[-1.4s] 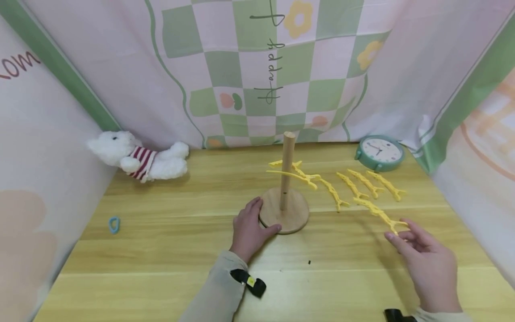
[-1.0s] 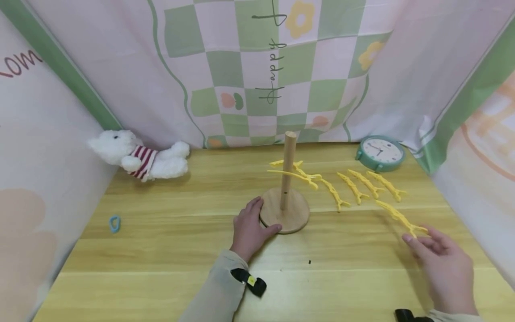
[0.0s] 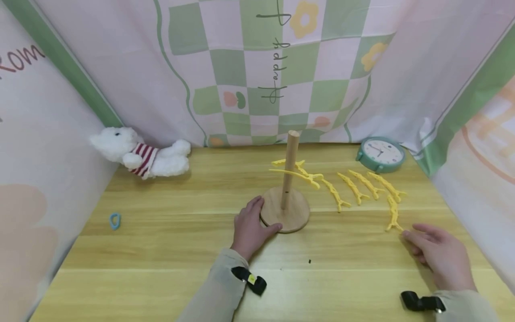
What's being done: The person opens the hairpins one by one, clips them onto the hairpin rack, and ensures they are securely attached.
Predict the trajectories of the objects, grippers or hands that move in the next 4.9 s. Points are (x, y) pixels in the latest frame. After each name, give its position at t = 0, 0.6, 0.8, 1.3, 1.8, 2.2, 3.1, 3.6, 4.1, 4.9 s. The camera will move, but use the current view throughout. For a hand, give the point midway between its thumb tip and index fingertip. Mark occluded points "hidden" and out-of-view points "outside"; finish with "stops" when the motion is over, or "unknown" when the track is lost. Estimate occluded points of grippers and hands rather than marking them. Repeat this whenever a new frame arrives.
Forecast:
yellow branch-shaped hairpin: (301, 170) (301, 170) (301, 170) (301, 170) (301, 170) (301, 170) (301, 170) (301, 170) (303, 170) (316, 177)
right hand: (415, 230) (411, 229) (413, 232) (418, 232) (405, 223) (381, 213) (333, 195) (321, 181) (324, 182) (341, 191)

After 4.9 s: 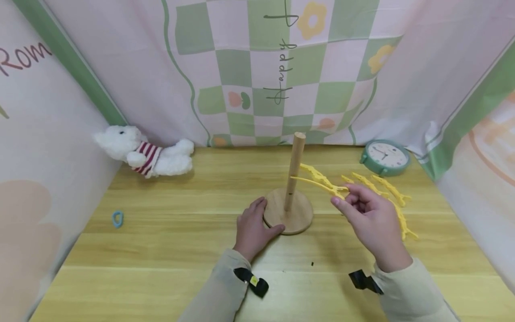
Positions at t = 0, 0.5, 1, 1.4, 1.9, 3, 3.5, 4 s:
yellow branch-shaped hairpin: (320, 179) (327, 186) (334, 196) (344, 204) (361, 214) (382, 228) (378, 224) hidden
right hand: (346, 195) (350, 203) (359, 211) (369, 219) (381, 232) (400, 245) (400, 243) unknown

